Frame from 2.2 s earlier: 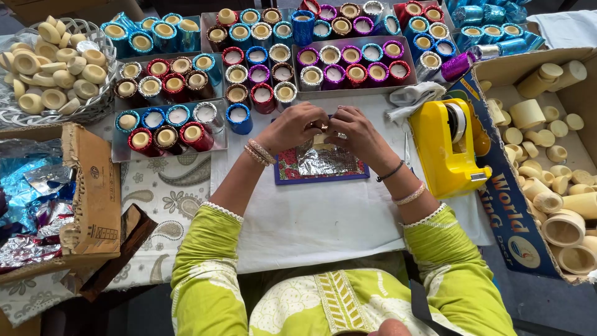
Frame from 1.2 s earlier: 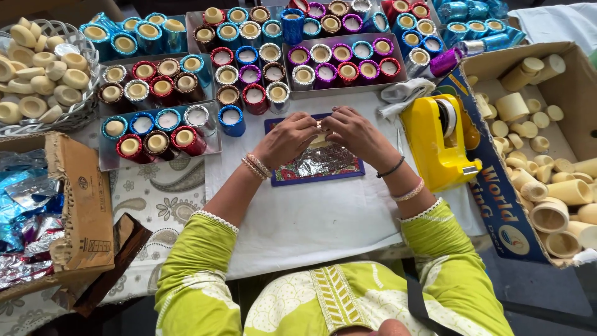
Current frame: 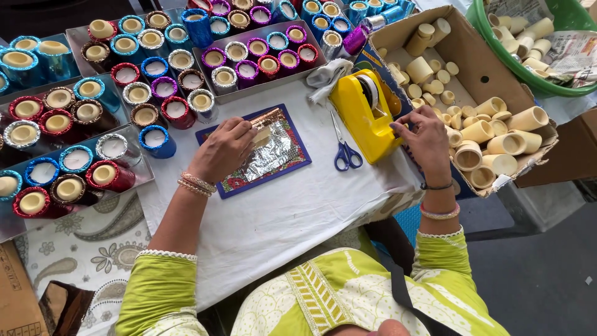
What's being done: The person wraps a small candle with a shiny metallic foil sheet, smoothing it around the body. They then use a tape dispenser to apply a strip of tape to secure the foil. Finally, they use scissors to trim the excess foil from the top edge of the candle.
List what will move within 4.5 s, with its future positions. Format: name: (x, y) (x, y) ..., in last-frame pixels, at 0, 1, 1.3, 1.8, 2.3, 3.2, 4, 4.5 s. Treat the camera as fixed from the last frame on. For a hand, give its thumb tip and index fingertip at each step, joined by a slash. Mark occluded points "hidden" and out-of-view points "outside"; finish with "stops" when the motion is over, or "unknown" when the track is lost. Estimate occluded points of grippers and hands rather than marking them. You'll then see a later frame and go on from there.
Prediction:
copper and silver foil sheet: (268, 147) (266, 146) (265, 148) (263, 150) (263, 155) (261, 157) (265, 151) (258, 156)
strip of clear tape: (383, 116) (401, 137) (400, 138) (316, 148) (258, 125) hidden hidden hidden
right hand: (392, 126)/(398, 123) (403, 139)/(407, 138) (403, 139)/(403, 137) (317, 146)/(315, 145) (260, 124)/(260, 124) (260, 127)/(267, 121) (293, 159)/(284, 141) (279, 163)/(265, 159)

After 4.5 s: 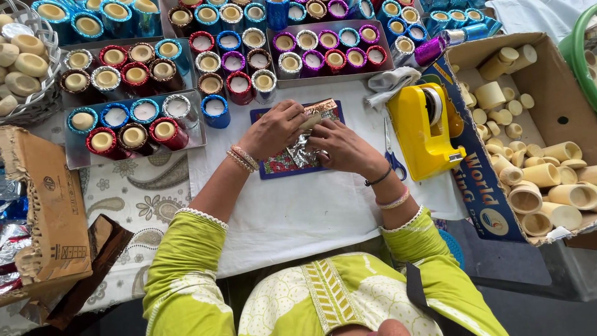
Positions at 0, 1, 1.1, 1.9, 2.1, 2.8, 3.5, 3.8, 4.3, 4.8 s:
copper and silver foil sheet: (305, 145) (308, 143) (309, 144) (311, 132) (315, 119) (313, 119) (316, 122) (313, 122) (309, 122) (307, 120)
left hand: (305, 130)/(308, 117) (304, 131)/(308, 116) (303, 131)/(308, 115) (304, 129)/(309, 116) (315, 141)/(308, 119) (305, 120)/(306, 115) (304, 117)/(309, 114) (304, 119)/(306, 115) (292, 104)/(296, 100) (281, 119)/(282, 103)
right hand: (323, 156)/(310, 149) (328, 133)/(329, 123) (336, 128)/(329, 120) (327, 141)/(325, 133) (325, 128)/(330, 121) (321, 113)/(329, 104) (321, 114)/(316, 105) (314, 118)/(313, 108) (315, 117)/(310, 100) (315, 118)/(311, 101)

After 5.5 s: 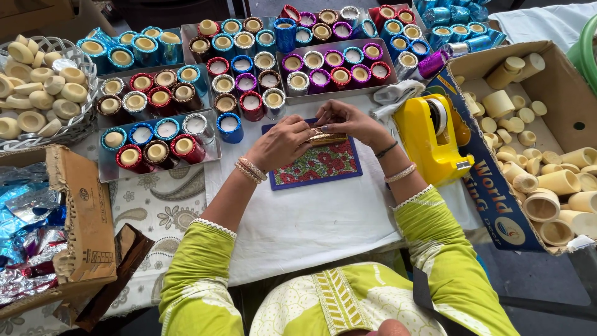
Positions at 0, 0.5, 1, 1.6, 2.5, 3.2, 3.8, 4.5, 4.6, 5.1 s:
strip of clear tape: hidden hidden hidden (457, 150) (467, 172) (372, 150) (333, 122) (330, 121) (329, 122) hidden
right hand: (324, 129)/(319, 116) (347, 111)/(344, 102) (469, 151)/(470, 147) (462, 158)/(466, 153) (468, 173)/(475, 173) (371, 152)/(371, 150) (335, 122)/(337, 122) (333, 120)/(335, 119) (331, 120)/(333, 120) (329, 120)/(331, 117)

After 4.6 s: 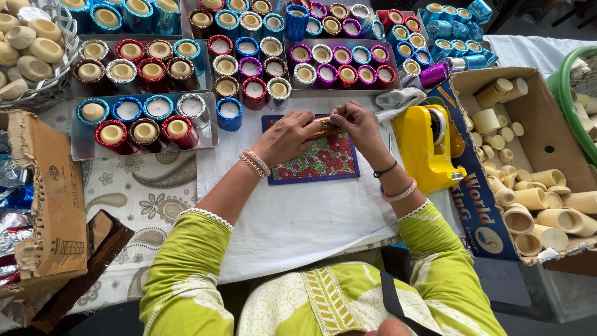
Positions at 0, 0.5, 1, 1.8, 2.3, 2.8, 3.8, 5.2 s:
copper and silver foil sheet: (324, 127) (323, 128) (322, 129) (321, 129) (324, 129) (325, 128) (320, 128) (309, 129)
strip of clear tape: hidden hidden hidden hidden hidden (452, 152) (425, 194) (314, 116)
left hand: (312, 144)/(318, 126) (312, 144)/(317, 127) (312, 146)/(317, 128) (309, 144)/(307, 128) (312, 143)/(310, 130) (312, 143)/(309, 130) (310, 143)/(306, 129) (312, 140)/(308, 117)
right hand: (333, 117)/(334, 118) (329, 117)/(331, 114) (332, 120)/(329, 114) (394, 120)/(393, 110) (460, 164)/(466, 169) (460, 166)/(463, 167) (428, 191)/(427, 191) (318, 118)/(318, 119)

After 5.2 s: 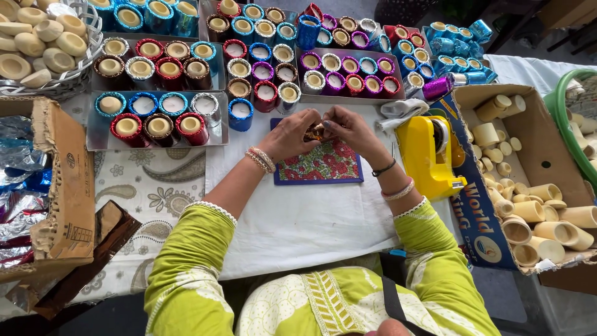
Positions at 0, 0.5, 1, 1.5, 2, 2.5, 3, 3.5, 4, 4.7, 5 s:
copper and silver foil sheet: (316, 133) (318, 131) (323, 132) (318, 135) (321, 132) (318, 133) (318, 133) (323, 131) (321, 131) (318, 118) (316, 125)
left hand: (319, 143)/(316, 121) (319, 136)/(313, 125) (318, 131)/(311, 126) (317, 128)/(308, 125) (317, 129)/(308, 124) (315, 129)/(308, 124) (320, 130)/(316, 119) (314, 132)/(311, 126) (320, 134)/(308, 121) (316, 139)/(307, 96) (314, 144)/(312, 104)
right hand: (326, 123)/(325, 124) (326, 118)/(324, 117) (332, 120)/(333, 119) (322, 125)/(321, 123) (326, 118)/(326, 118) (321, 123)/(323, 121) (323, 120)/(327, 111) (337, 108)/(339, 104) (332, 116)/(336, 110) (316, 135)/(335, 104) (319, 143)/(328, 109)

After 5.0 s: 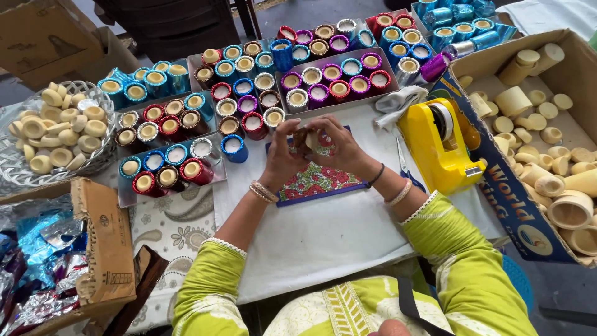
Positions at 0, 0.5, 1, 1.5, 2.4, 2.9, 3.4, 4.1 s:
left hand: (312, 158)/(297, 123) (312, 148)/(307, 130) (308, 142)/(303, 133) (312, 149)/(302, 128) (313, 143)/(306, 125) (314, 142)/(299, 118) (312, 142)/(295, 118) (310, 145)/(303, 121)
right hand: (310, 158)/(307, 125) (322, 156)/(313, 123) (316, 154)/(310, 128) (316, 146)/(314, 126) (322, 144)/(318, 123) (320, 143)/(315, 125) stops

